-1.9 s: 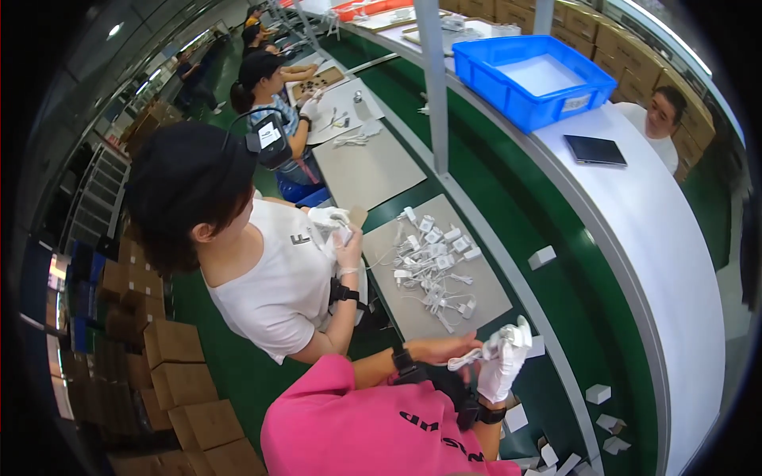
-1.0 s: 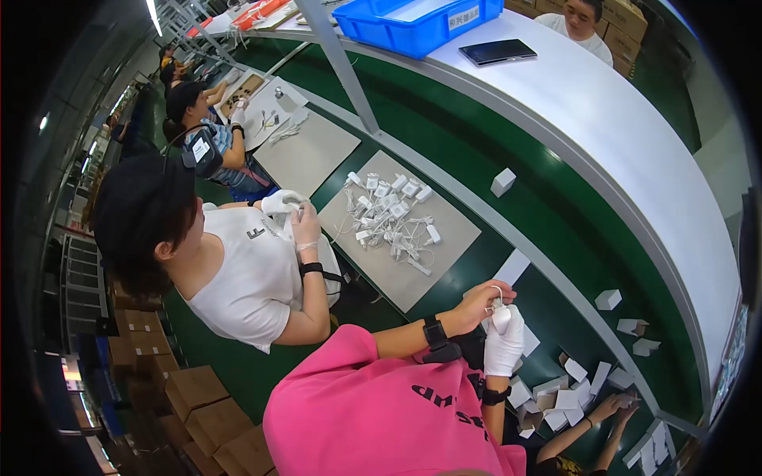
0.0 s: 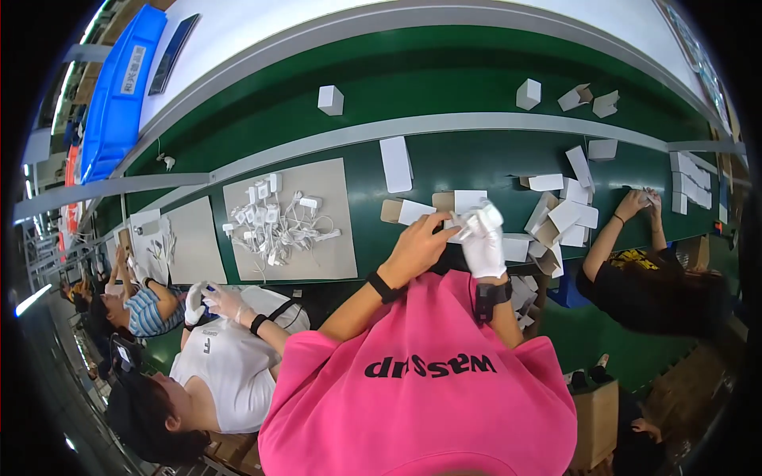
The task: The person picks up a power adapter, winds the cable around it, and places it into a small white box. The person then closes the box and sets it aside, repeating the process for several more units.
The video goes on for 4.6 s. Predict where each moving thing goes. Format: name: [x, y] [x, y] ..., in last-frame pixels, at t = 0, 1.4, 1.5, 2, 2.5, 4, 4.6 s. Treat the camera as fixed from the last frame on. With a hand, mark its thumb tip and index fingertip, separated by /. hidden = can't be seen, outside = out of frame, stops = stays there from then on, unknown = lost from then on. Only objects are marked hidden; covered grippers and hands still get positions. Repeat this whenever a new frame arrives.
white power adapter with cable: [485, 219] [443, 160] [444, 151] [449, 113] hidden hidden hidden
white power adapter with cable: hidden hidden hidden [299, 190] [299, 190] [436, 210] [407, 218]
small white box: [396, 164] [434, 153] [439, 155] [435, 99] [400, 72] stops
left hand: [439, 235]/[452, 224] [429, 162]/[434, 155] [433, 160]/[437, 154] [436, 109]/[436, 109] [345, 156]/[331, 142] [377, 227]/[378, 211] [384, 200]/[388, 195]
right hand: [477, 214]/[478, 199] [430, 173]/[439, 157] [435, 177]/[444, 160] [455, 170]/[460, 147] [468, 206]/[467, 191] [430, 225]/[441, 185] [407, 222]/[406, 190]

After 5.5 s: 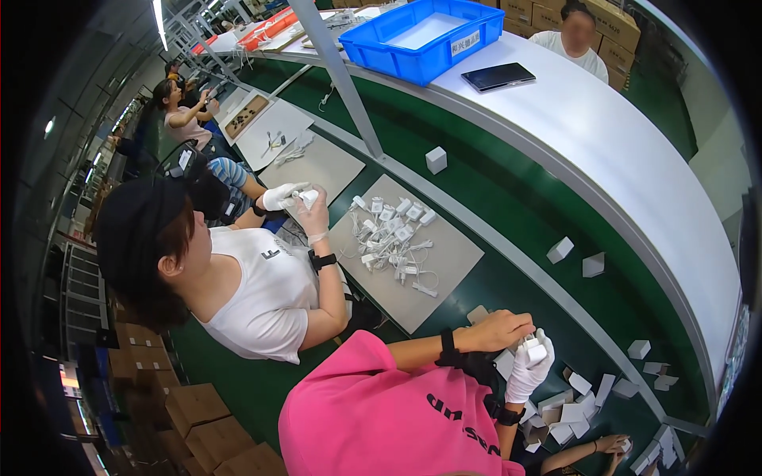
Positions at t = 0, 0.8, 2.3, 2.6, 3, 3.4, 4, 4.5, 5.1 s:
white power adapter with cable: [535, 351] [507, 361] [489, 323] [486, 318] hidden hidden hidden hidden [557, 234]
small white box: [479, 315] [479, 315] [497, 314] [495, 316] [488, 318] [493, 306] [503, 307] [530, 255] [575, 248]
left hand: [530, 330]/[523, 332] [505, 351]/[509, 340] [482, 319]/[486, 307] [476, 319]/[485, 309] [478, 321]/[489, 310] [481, 316]/[485, 297] [490, 315]/[497, 300] [521, 266]/[529, 258] [543, 258]/[551, 246]
right hand: [515, 349]/[542, 337] [489, 368]/[517, 343] [483, 338]/[500, 318] [485, 328]/[497, 317] [485, 319]/[489, 320] [487, 323]/[496, 310] [491, 324]/[499, 308] [511, 336]/[528, 322] [525, 364]/[542, 353]

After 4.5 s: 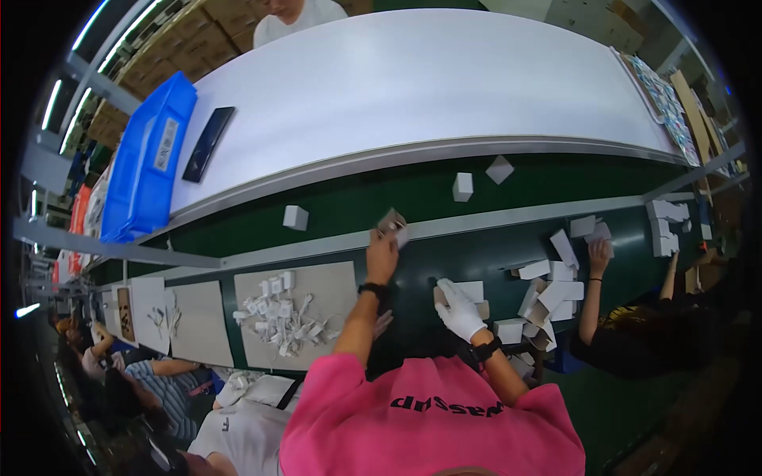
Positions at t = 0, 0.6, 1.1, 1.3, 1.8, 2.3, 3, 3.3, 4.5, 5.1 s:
small white box: [393, 226] [422, 184] stops
small white box: hidden hidden hidden hidden hidden [464, 237] [449, 228] [458, 224] [381, 267] [381, 267]
small white box: hidden hidden hidden hidden hidden hidden [473, 228] [472, 229] [406, 266] [406, 266]
small white box: [468, 292] [465, 290] [359, 287] [359, 287] [359, 287] hidden hidden hidden hidden hidden
small white box: [468, 318] [468, 318] [467, 312] [471, 312] [466, 306] [403, 290] hidden hidden hidden hidden
small white box: [508, 331] [508, 331] [508, 331] [501, 329] [484, 326] [432, 292] [432, 292] [432, 292] hidden hidden
small white box: hidden hidden hidden hidden hidden [581, 304] [581, 304] [559, 307] [460, 330] [460, 330]
left hand: [395, 242]/[395, 230] [402, 221]/[400, 204] [455, 365]/[462, 343] [451, 347]/[457, 324] [452, 327]/[471, 300] [405, 310]/[408, 290] [437, 239]/[433, 212] [462, 232]/[458, 208] [303, 330]/[291, 329] [302, 312]/[299, 312]
right hand: [440, 304]/[442, 281] [478, 306]/[483, 285] [449, 305]/[446, 291] [502, 308]/[504, 297] [525, 324]/[531, 317] [500, 290]/[499, 285] [483, 294]/[485, 278] [542, 302]/[557, 291] [490, 298]/[492, 285] [464, 309]/[462, 296]

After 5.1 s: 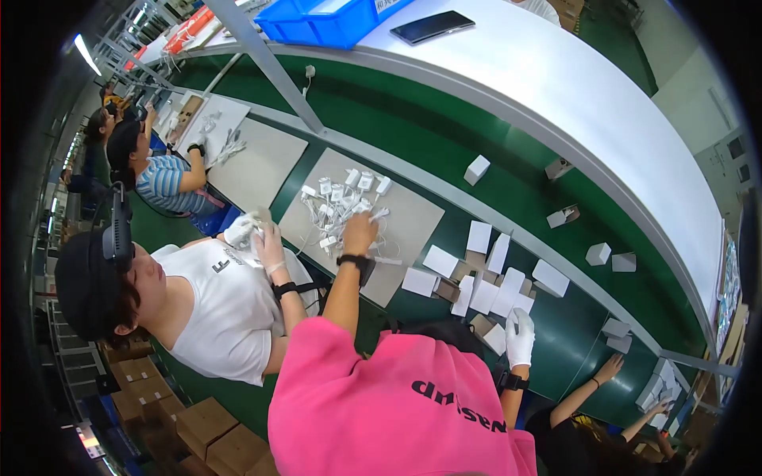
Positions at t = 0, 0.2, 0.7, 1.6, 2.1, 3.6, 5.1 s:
white power adapter with cable: hidden hidden hidden [416, 204] [536, 310] [511, 320] [520, 344]
left hand: [375, 225]/[370, 224] [380, 225]/[373, 216] [372, 227]/[370, 225] [435, 217]/[437, 208] [478, 317]/[492, 302] [491, 303]/[495, 298] [444, 289]/[452, 279]
right hand: [510, 323]/[515, 311] [516, 328]/[522, 318] [513, 325]/[517, 315] [493, 300]/[493, 286] [555, 299]/[552, 282] [491, 327]/[501, 305] [496, 345]/[522, 334]

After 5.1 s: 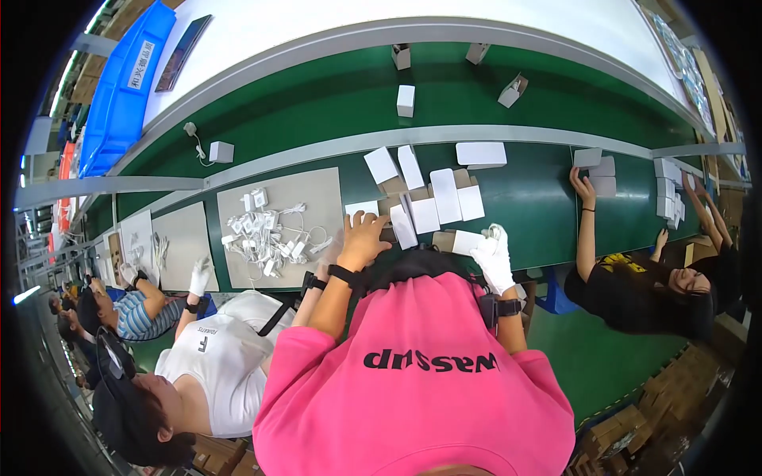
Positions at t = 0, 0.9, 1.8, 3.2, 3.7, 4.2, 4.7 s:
white power adapter with cable: [491, 238] [422, 234] [433, 229] [373, 116] [392, 98] stops
white power adapter with cable: hidden hidden hidden hidden hidden [252, 222] [454, 187]
small white box: [383, 236] [408, 229] [427, 228] [373, 116] [391, 100] stops
left hand: [384, 234]/[385, 220] [405, 229]/[412, 207] [429, 248]/[425, 219] [366, 126]/[355, 111] [267, 231]/[268, 232] [246, 218]/[245, 209] [393, 263]/[408, 254]
right hand: [473, 251]/[493, 224] [419, 257]/[413, 224] [441, 230]/[443, 219] [462, 201]/[461, 179] [471, 202]/[469, 186] [439, 229]/[436, 214] [473, 176]/[451, 162]

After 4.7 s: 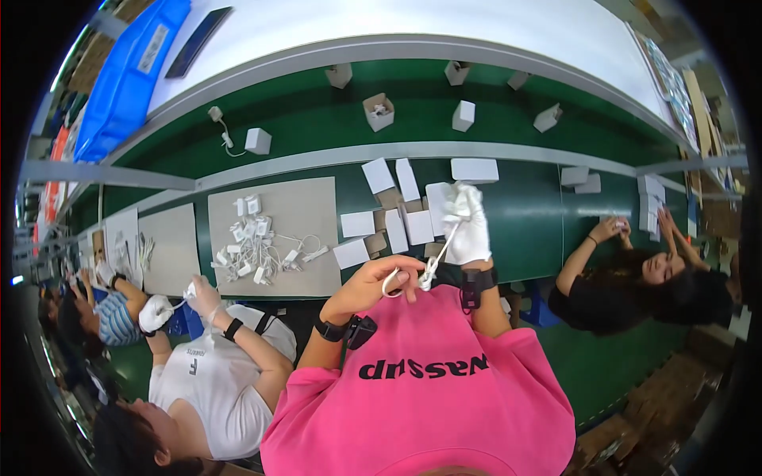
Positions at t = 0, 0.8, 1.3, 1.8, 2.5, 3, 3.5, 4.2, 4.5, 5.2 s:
white power adapter with cable: [461, 202] [483, 247] [434, 241] [447, 235] [488, 245] [447, 245] [428, 229] [439, 235] [436, 241] [437, 206]
small white box: [396, 230] [396, 230] hidden hidden [399, 233] [384, 229] [398, 241] [415, 236] [419, 241] [424, 202]
left hand: [402, 275]/[418, 266] [413, 240]/[415, 231] [398, 207]/[406, 202] [410, 225]/[415, 217] [394, 249]/[393, 217] [382, 236]/[366, 210] [395, 232]/[398, 223] [412, 249]/[412, 219] [417, 254]/[422, 224] [421, 221]/[423, 193]
right hand: [477, 192]/[455, 178] [467, 255]/[480, 226] [421, 251]/[436, 222] [424, 254]/[431, 235] [471, 245]/[486, 227] [432, 257]/[442, 230] [415, 240]/[424, 212] [434, 254]/[432, 227] [435, 244]/[435, 226] [437, 224]/[433, 204]

